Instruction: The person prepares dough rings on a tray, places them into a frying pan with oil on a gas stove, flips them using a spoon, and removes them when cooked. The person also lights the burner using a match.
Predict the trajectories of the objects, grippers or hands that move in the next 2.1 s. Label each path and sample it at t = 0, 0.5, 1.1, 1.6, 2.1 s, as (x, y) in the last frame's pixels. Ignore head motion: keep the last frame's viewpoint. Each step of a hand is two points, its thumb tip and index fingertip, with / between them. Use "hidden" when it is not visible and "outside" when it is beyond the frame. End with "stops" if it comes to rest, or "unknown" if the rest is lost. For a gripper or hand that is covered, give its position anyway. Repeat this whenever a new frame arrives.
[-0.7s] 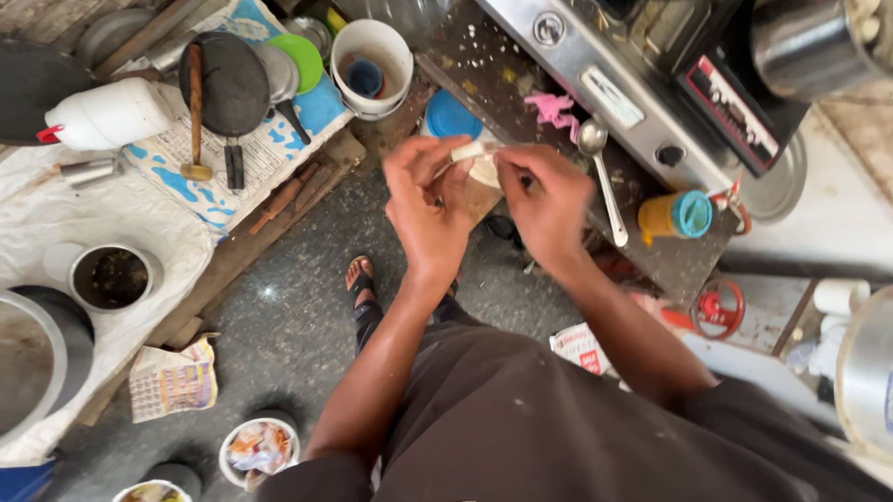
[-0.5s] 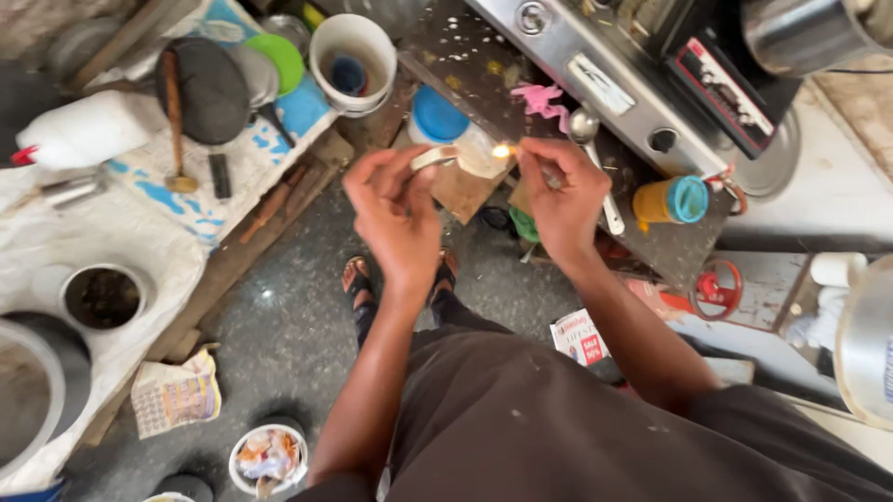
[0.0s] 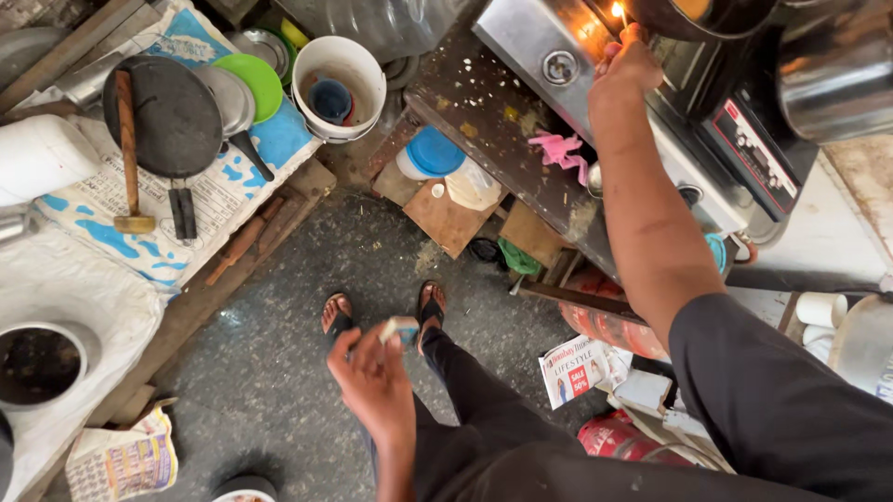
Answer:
small blue matchbox: (400, 330) (387, 319) (327, 333) (304, 338) (402, 239)
wooden matchstick: (622, 18) hidden hidden (436, 274) hidden
left hand: (394, 341)/(357, 334) (379, 329)/(348, 326) (322, 341)/(290, 344) (293, 345)/(250, 341) (429, 261)/(373, 224)
right hand: (631, 27)/(616, 39) (583, 116)/(581, 127) (480, 207)/(480, 218) (454, 282)/(448, 286) (590, 295)/(578, 288)

